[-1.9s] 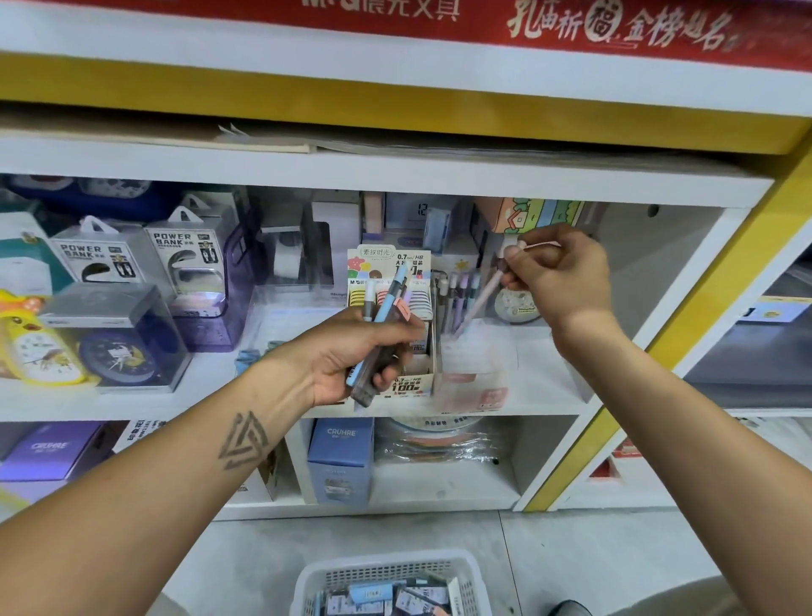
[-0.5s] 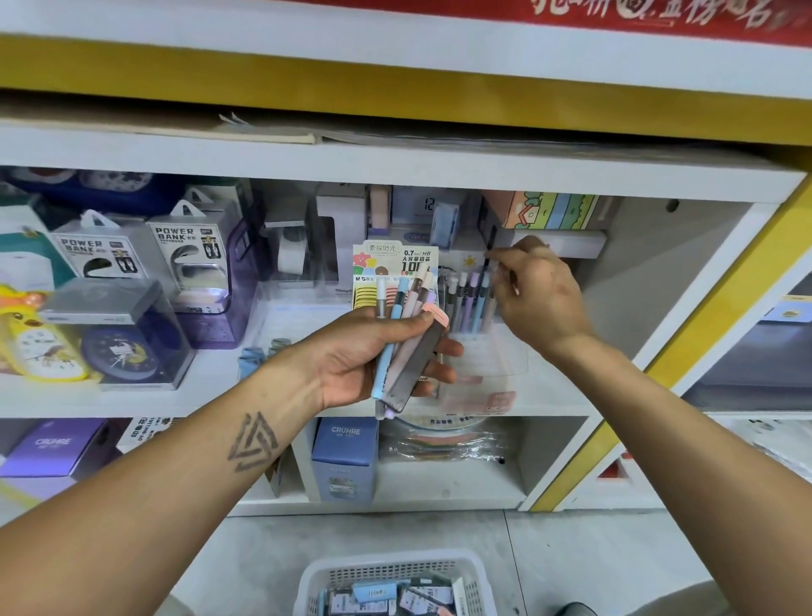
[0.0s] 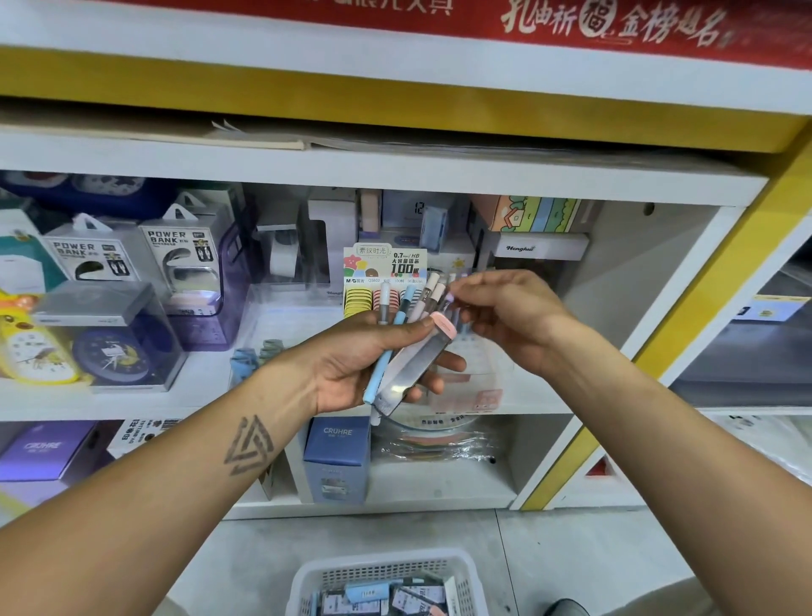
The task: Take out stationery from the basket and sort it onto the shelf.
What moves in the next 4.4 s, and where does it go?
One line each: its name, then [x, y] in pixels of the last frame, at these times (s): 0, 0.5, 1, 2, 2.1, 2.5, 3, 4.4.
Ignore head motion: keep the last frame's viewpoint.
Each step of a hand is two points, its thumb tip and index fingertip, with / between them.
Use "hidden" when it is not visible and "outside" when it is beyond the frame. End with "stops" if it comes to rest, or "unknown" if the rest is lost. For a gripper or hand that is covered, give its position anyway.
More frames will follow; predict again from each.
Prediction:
small bunch of pastel pens: [400, 343] [382, 338] [391, 341] [388, 347] [388, 347] [401, 348] [413, 350] [393, 352]
lilac pen: [438, 312] [481, 301] [469, 309] hidden hidden hidden hidden hidden
beige pen: hidden hidden [401, 310] [494, 300] [495, 302] [483, 311] [483, 307] hidden
beige pen: hidden hidden hidden [404, 307] [404, 304] [418, 311] [435, 308] [485, 309]
light blue pen: [386, 349] [370, 342] [381, 344] [380, 351] [383, 350] [396, 353] [408, 352] [394, 356]
pink-capped lead refill case: [415, 363] [398, 352] [409, 358] [403, 366] [405, 364] [424, 363] [436, 362] [420, 361]
light grey pen: [383, 309] [360, 304] [372, 310] [371, 341] [371, 340] [386, 342] [400, 343] [385, 342]
left hand: [437, 331]/[452, 340] [416, 320]/[426, 331] [428, 327]/[440, 340] [422, 332]/[436, 347] [422, 333]/[438, 347] [437, 334]/[452, 347] [451, 336]/[467, 347] [434, 343]/[445, 349]
right hand: [453, 296]/[449, 294] [509, 262]/[506, 259] [477, 289]/[474, 294] [522, 259]/[518, 250] [516, 269]/[515, 262] [503, 281]/[507, 286] [493, 288]/[488, 276] [498, 284]/[506, 281]

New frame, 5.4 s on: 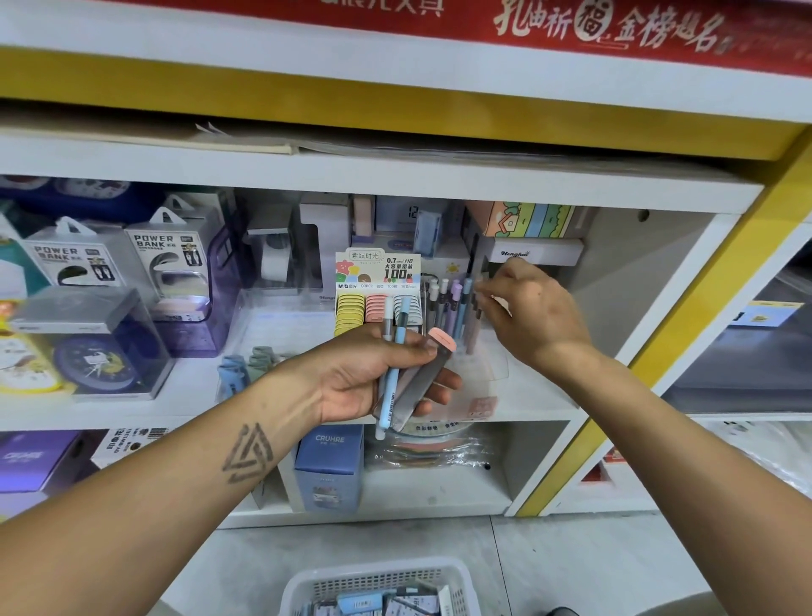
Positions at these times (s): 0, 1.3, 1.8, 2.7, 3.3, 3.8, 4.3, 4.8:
light blue pen: [393, 366] [468, 320] hidden hidden hidden hidden hidden hidden
pink-capped lead refill case: [420, 378] [402, 356] [400, 351] [386, 327] hidden hidden hidden [380, 328]
light grey pen: [384, 356] [368, 344] [368, 343] [301, 346] [388, 349] [462, 319] [440, 317] hidden
left hand: [436, 359]/[450, 362] [415, 344]/[425, 335] [410, 337]/[423, 335] [314, 317]/[335, 319] [406, 325]/[407, 320] [457, 384]/[434, 304] [457, 385]/[437, 306] [382, 421]/[390, 414]
right hand: [482, 290]/[478, 288] [474, 290]/[481, 298] [430, 331]/[413, 306] [385, 311]/[383, 306] [427, 278]/[422, 266] [478, 284]/[483, 286] [455, 295]/[446, 291] [433, 396]/[413, 402]

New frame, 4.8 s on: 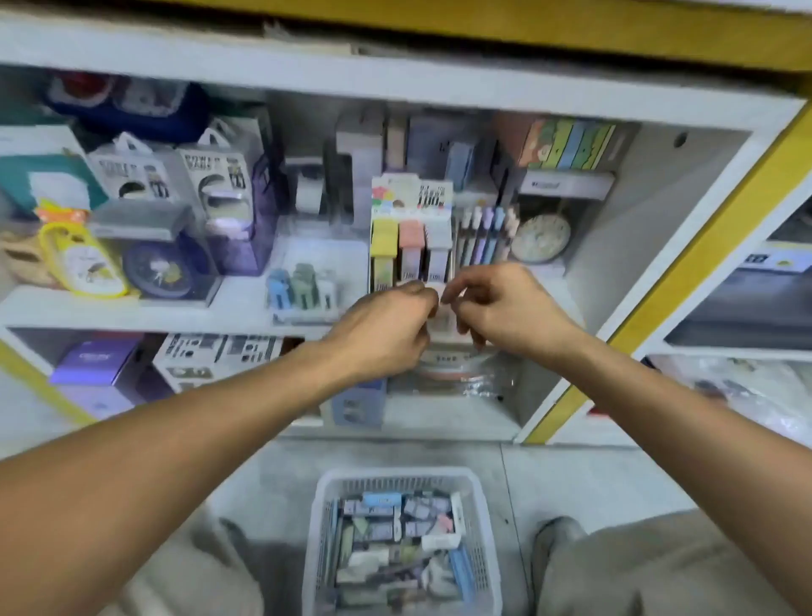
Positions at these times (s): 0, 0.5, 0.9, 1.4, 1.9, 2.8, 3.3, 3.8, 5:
bunch of pens and lead cases with yellow-capped case: hidden hidden hidden hidden hidden [391, 518] [408, 486] [416, 349] [295, 222]
light blue lead case: hidden hidden hidden hidden hidden hidden hidden [443, 364] [328, 222]
left hand: [416, 325]/[423, 320] [363, 546]/[358, 525] [352, 549]/[379, 493] [360, 558]/[382, 501] [359, 561]/[386, 520] [383, 556]/[388, 533] [402, 531]/[411, 507] [420, 395]/[437, 375] [312, 253]/[323, 243]
right hand: [464, 303]/[445, 307] [441, 544]/[437, 534] [454, 554]/[439, 525] [441, 554]/[437, 526] [443, 559]/[436, 521] [451, 555]/[444, 523] [454, 484]/[444, 463] [450, 412]/[430, 387] [416, 280]/[419, 255]

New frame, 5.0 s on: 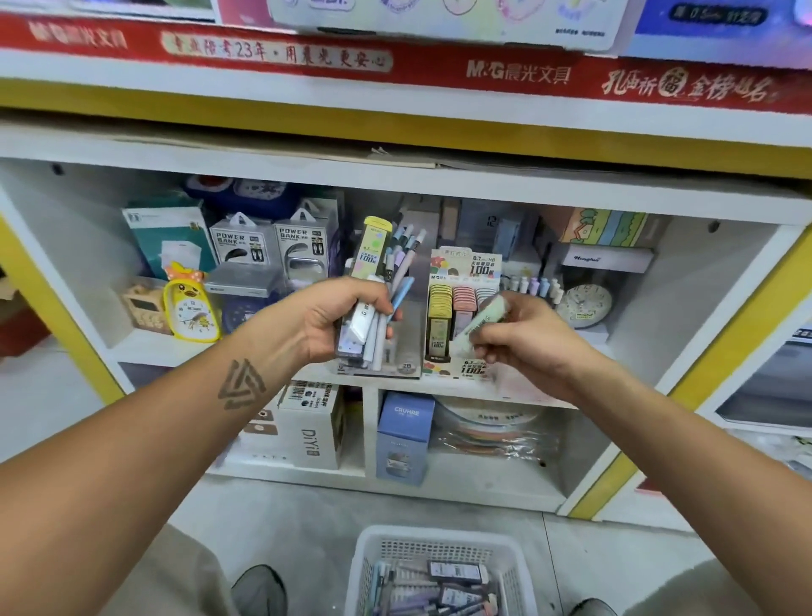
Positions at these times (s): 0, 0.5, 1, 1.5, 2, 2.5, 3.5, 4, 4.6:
bunch of pens and lead cases with yellow-capped case: [374, 292] [317, 287] [311, 281] [301, 285] [393, 299] [488, 308] [494, 306] [492, 303] [436, 281]
pale green lead case: [480, 325] [403, 320] [372, 302] [365, 328] hidden hidden hidden hidden hidden
pale pink pen: [405, 263] [343, 263] [338, 258] [331, 258] [424, 279] [528, 293] [558, 324] hidden hidden
light blue lead case: [401, 293] [344, 288] [337, 284] [329, 288] [417, 307] [516, 320] [518, 315] [515, 323] [511, 282]
left hand: [386, 318]/[395, 310] [331, 310]/[345, 302] [326, 310]/[339, 300] [317, 312]/[331, 302] [398, 330]/[413, 317] [496, 343]/[511, 326] [502, 338]/[517, 323] [508, 335]/[525, 318] [455, 310]/[460, 303]
right hand: [472, 344]/[475, 323] [416, 307]/[418, 298] [395, 292]/[384, 282] [380, 313]/[367, 313] [446, 258]/[448, 265] [560, 266]/[563, 262] [571, 305]/[567, 300] [519, 306]/[520, 310] [522, 288]/[534, 285]

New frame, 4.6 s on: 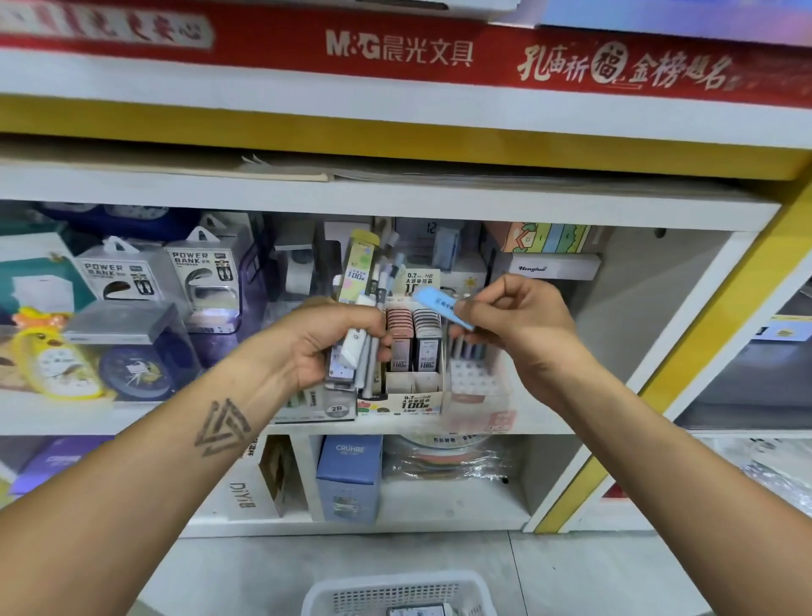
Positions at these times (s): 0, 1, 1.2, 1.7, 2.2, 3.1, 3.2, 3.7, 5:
bunch of pens and lead cases with yellow-capped case: [358, 311] [243, 300] [209, 304] [144, 313] [136, 318] [367, 332] [396, 333] [401, 326] [401, 360]
light blue lead case: [444, 307] [345, 343] [318, 328] [258, 340] [259, 366] hidden hidden hidden hidden
grey-blue pen: hidden hidden hidden hidden hidden [410, 293] [438, 296] [495, 316] hidden
grey pen: hidden hidden hidden hidden hidden hidden hidden [442, 258] [472, 283]
left hand: [382, 344]/[388, 334] [271, 329]/[276, 315] [240, 333]/[245, 321] [178, 346]/[180, 335] [166, 353]/[170, 341] [382, 374]/[392, 359] [410, 376]/[421, 361] [417, 366]/[424, 349] [408, 403]/[419, 388]
right hand: [457, 314]/[471, 310] [359, 331]/[359, 318] [340, 315]/[334, 308] [276, 328]/[270, 315] [267, 348]/[256, 347] [432, 286]/[432, 282] [459, 288]/[459, 286] [511, 286]/[512, 279] [513, 264]/[508, 258]

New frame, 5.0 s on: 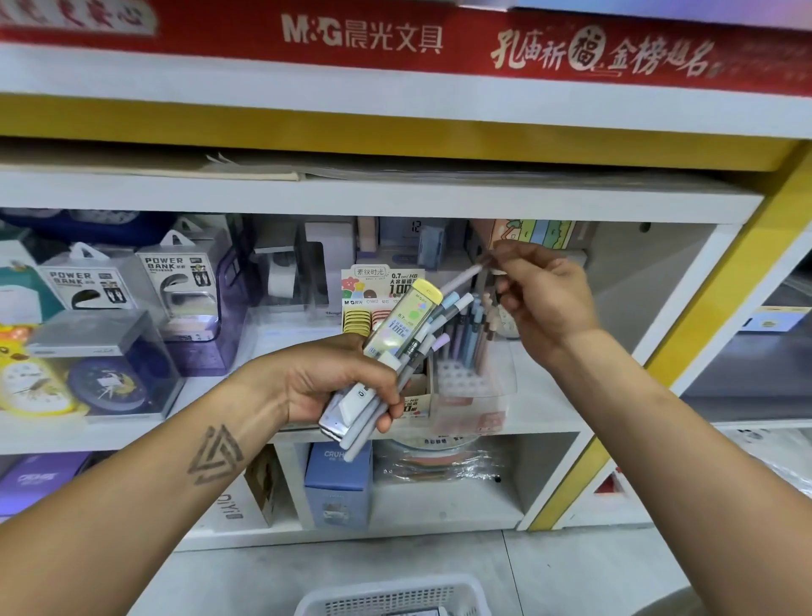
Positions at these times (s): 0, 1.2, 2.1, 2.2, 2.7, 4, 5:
bunch of pens and lead cases with yellow-capped case: [384, 365] [362, 343] [382, 352] [378, 348] [354, 343] [381, 356] [379, 356]
grey pen: [457, 282] [447, 334] hidden hidden hidden hidden hidden
grey pen: hidden hidden [427, 310] [435, 306] [453, 321] hidden hidden
light blue pen: hidden hidden hidden [434, 285] [405, 278] [433, 302] [482, 344]
left hand: [392, 409]/[404, 392] [373, 382]/[386, 366] [393, 396]/[404, 379] [393, 393]/[404, 376] [368, 386]/[381, 367] [395, 399]/[406, 382] [395, 396]/[406, 381]
right hand: [497, 263]/[493, 256] [461, 314]/[461, 313] [454, 281]/[452, 279] [470, 274]/[469, 269] [487, 274]/[499, 266] [462, 283]/[457, 275] [495, 318]/[500, 323]

